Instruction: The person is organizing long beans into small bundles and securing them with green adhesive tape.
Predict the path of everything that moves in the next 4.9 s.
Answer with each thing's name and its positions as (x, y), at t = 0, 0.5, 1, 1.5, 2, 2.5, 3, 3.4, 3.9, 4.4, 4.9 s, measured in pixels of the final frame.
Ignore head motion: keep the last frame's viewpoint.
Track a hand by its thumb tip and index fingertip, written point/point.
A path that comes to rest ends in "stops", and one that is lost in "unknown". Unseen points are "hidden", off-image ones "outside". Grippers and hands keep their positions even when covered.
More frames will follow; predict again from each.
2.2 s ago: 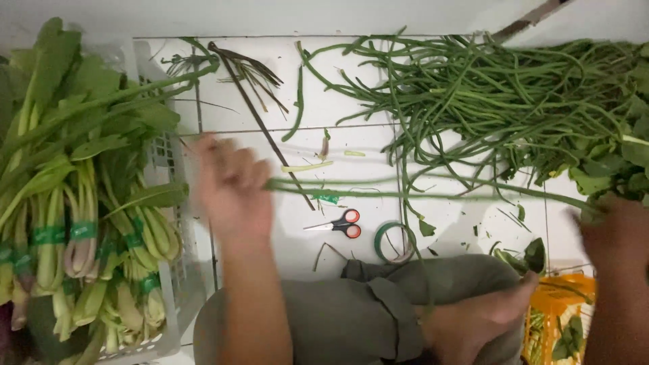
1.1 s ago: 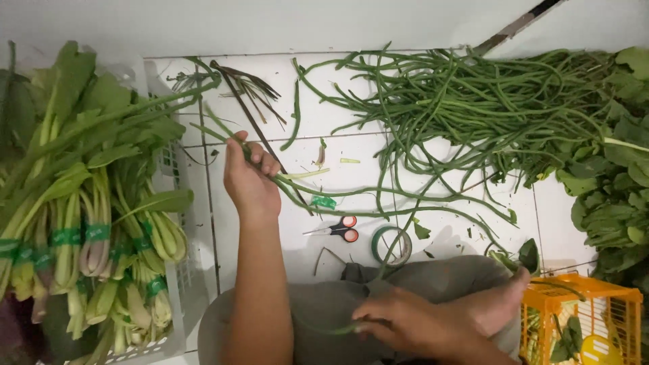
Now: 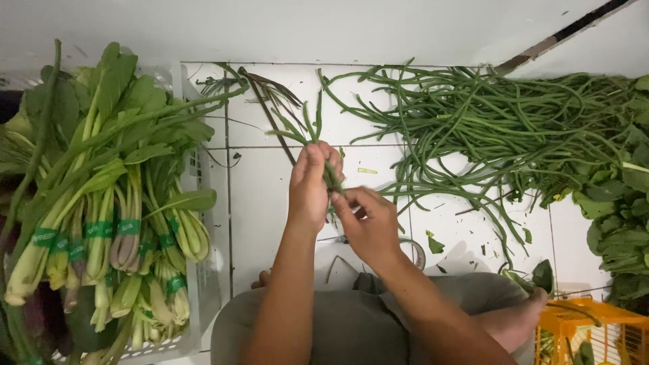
bundle of long beans: (370, 195) (323, 233) (388, 225) (382, 208) (384, 207) (380, 206) (383, 207) (386, 197) stops
black and orange scissors: (341, 239) (341, 239) (341, 239) (341, 239) (342, 251) (383, 244) (417, 242) (421, 201) (425, 141) (438, 158) (470, 151)
green tape roll: (409, 254) (409, 254) (409, 254) (409, 254) (409, 254) (409, 254) (403, 257) (394, 206) (387, 141) (406, 147) (425, 147)
left hand: (306, 143)/(332, 155) (116, 215)/(136, 217) (172, 190)/(182, 201) (267, 151)/(285, 156) (275, 144)/(283, 146) (267, 152)/(275, 159) (266, 158)/(269, 165) (282, 139)/(277, 138) (357, 174)/(361, 166) (393, 172)/(365, 136) (375, 153)/(377, 150)
right hand: (335, 195)/(336, 201) (377, 240)/(379, 239) (592, 217)/(602, 220) (405, 260)/(396, 241) (354, 261)/(353, 252) (393, 257)/(380, 236) (412, 259)/(408, 233) (396, 198)/(411, 181) (390, 167)/(412, 147) (394, 185)/(410, 164) (407, 194)/(419, 168)

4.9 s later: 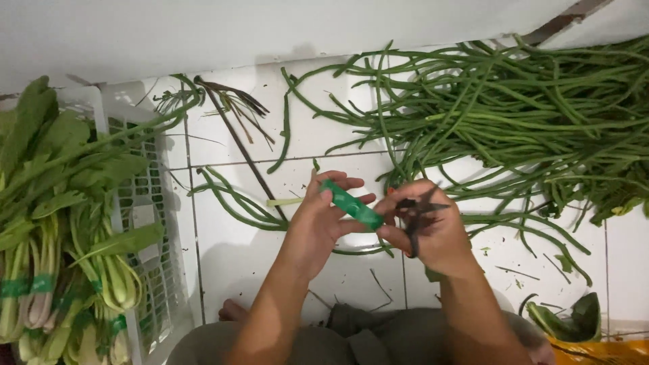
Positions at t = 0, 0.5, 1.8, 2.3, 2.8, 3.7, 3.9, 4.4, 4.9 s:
black and orange scissors: (417, 213) (406, 208) (370, 228) (371, 228) (376, 224) (390, 203) (423, 197) (442, 175) (396, 186)
green tape roll: (352, 205) (347, 203) (341, 209) (342, 210) (342, 206) (361, 196) (375, 204) (381, 196) (345, 193)
left hand: (327, 187)/(341, 175) (311, 186)/(328, 177) (339, 230)/(343, 230) (335, 230)/(342, 230) (341, 224)/(346, 222) (338, 211)/(339, 213) (334, 218)/(336, 230) (332, 212)/(341, 221) (328, 195)/(336, 202)
right hand: (376, 233)/(392, 199) (381, 232)/(397, 201) (361, 243)/(368, 215) (361, 243)/(368, 217) (361, 239)/(372, 212) (380, 214)/(394, 187) (406, 217)/(417, 186) (419, 200)/(434, 166) (381, 195)/(401, 164)

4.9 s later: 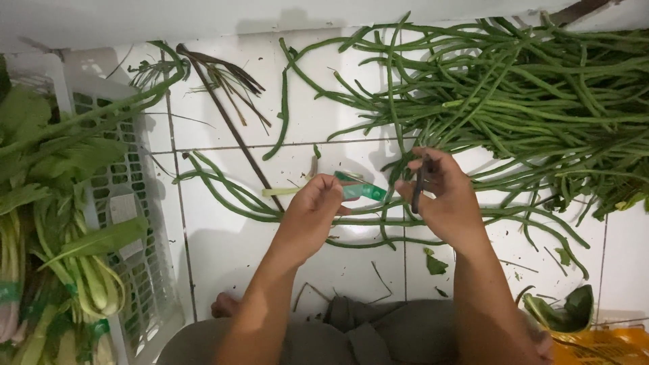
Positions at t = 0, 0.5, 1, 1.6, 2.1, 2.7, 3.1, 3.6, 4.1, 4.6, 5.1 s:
black and orange scissors: (420, 180) (378, 228) (378, 221) (376, 220) (374, 215) (377, 207) (377, 205) (375, 207) (347, 254) (326, 270) (338, 272)
green tape roll: (361, 187) (359, 184) (361, 182) (360, 185) (368, 174) (380, 172) (383, 165) (374, 169) (386, 189) stops
strip of green tape: hidden hidden hidden hidden hidden hidden hidden (333, 185) (336, 173) (339, 186) (367, 207)
left hand: (339, 187)/(346, 193) (324, 179)/(332, 187) (324, 177)/(335, 185) (319, 177)/(327, 184) (327, 182)/(337, 189) (337, 184)/(347, 194) (329, 184)/(341, 195) (325, 177)/(336, 191) (321, 174)/(344, 176) (321, 191)/(350, 181) (347, 209)/(378, 199)
right hand: (396, 186)/(417, 152) (371, 250)/(379, 240) (379, 237)/(376, 239) (376, 235)/(373, 241) (377, 227)/(372, 233) (384, 208)/(377, 222) (383, 213)/(378, 222) (370, 229)/(380, 223) (352, 277)/(362, 261) (343, 265)/(337, 273) (391, 200)/(380, 207)

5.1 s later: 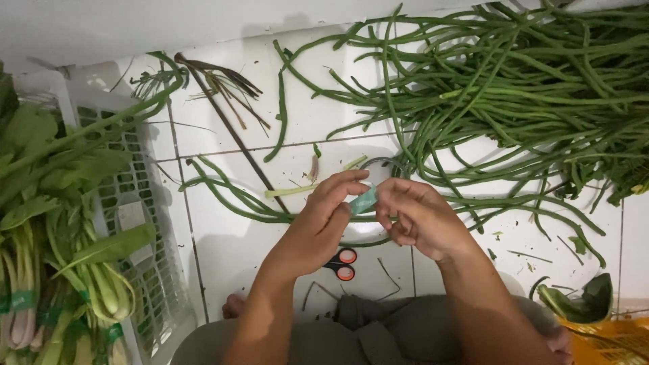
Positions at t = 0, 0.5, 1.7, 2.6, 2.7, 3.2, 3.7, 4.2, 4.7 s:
bundle of long beans: (367, 218) (367, 218) (369, 216) (383, 246) (384, 245) (410, 227) (389, 222) (383, 215) (373, 212)
strip of green tape: (363, 201) (379, 203) (387, 186) (334, 207) (348, 205) (435, 182) (377, 196) (357, 193) (368, 192)
left hand: (342, 204)/(373, 192) (358, 205)/(366, 181) (219, 177)/(170, 170) (200, 228)/(168, 212) (160, 222)/(156, 219) (291, 173)/(303, 199) (317, 183)/(335, 206) (272, 187)/(313, 214) (299, 179)/(321, 192)
right hand: (388, 193)/(378, 201) (401, 195)/(403, 193) (393, 189)/(396, 189) (341, 221)/(340, 215) (350, 220)/(349, 216) (447, 199)/(438, 176) (388, 212)/(370, 187) (373, 206)/(359, 182) (378, 197)/(363, 179)

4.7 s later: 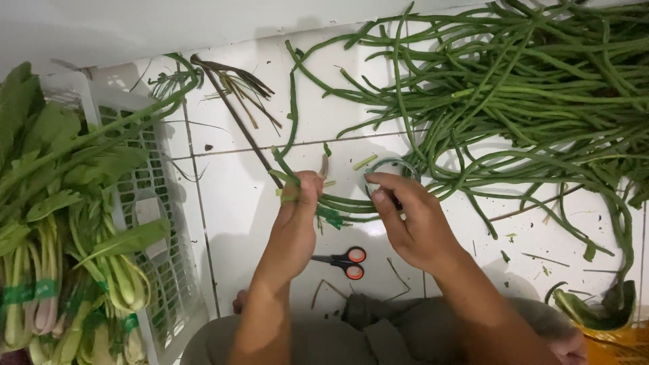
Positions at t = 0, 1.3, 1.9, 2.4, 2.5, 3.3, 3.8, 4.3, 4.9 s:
bundle of long beans: (373, 208) (378, 204) (407, 202) (413, 199) (413, 197) (416, 202) (411, 194) (411, 188) (414, 188)
strip of green tape: (371, 189) (360, 193) (366, 217) (368, 223) (368, 222) (358, 214) (354, 209) (349, 198) (354, 197)
left hand: (303, 175)/(325, 188) (344, 205)/(344, 204) (368, 242)/(362, 232) (359, 232)/(360, 222) (363, 233)/(358, 222) (354, 216)/(344, 203) (340, 200)/(329, 211) (333, 190)/(327, 205) (340, 194)/(334, 196)
right hand: (381, 194)/(367, 176) (387, 209)/(361, 189) (390, 235)/(364, 210) (386, 241)/(361, 216) (383, 241)/(361, 213) (365, 241)/(368, 231) (361, 231)/(358, 217) (357, 207)/(351, 201) (353, 203)/(350, 202)

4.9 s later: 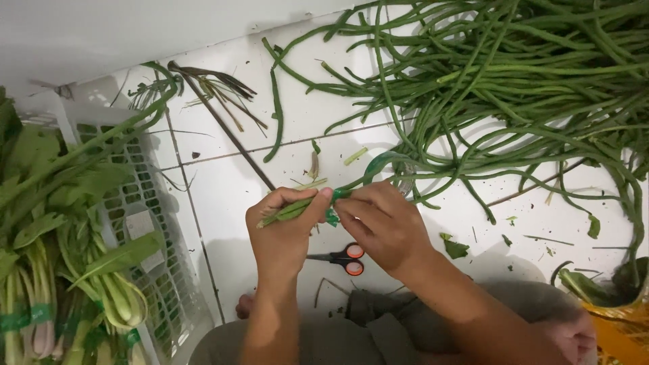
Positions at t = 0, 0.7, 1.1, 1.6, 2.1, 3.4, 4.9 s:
bundle of long beans: (398, 180) (403, 183) (403, 187) (390, 203) (355, 200) (287, 266) outside
strip of green tape: (338, 195) (341, 202) (339, 206) (321, 208) (226, 210) hidden hidden
left hand: (324, 192)/(318, 195) (328, 196)/(324, 203) (327, 198)/(323, 214) (305, 193)/(301, 204) (156, 221)/(179, 204) outside (192, 364)/(188, 363)
right hand: (336, 201)/(333, 200) (337, 204)/(341, 208) (333, 205)/(332, 192) (349, 216)/(346, 200) (407, 204)/(419, 217) (404, 178)/(411, 169) (410, 179)/(410, 171)

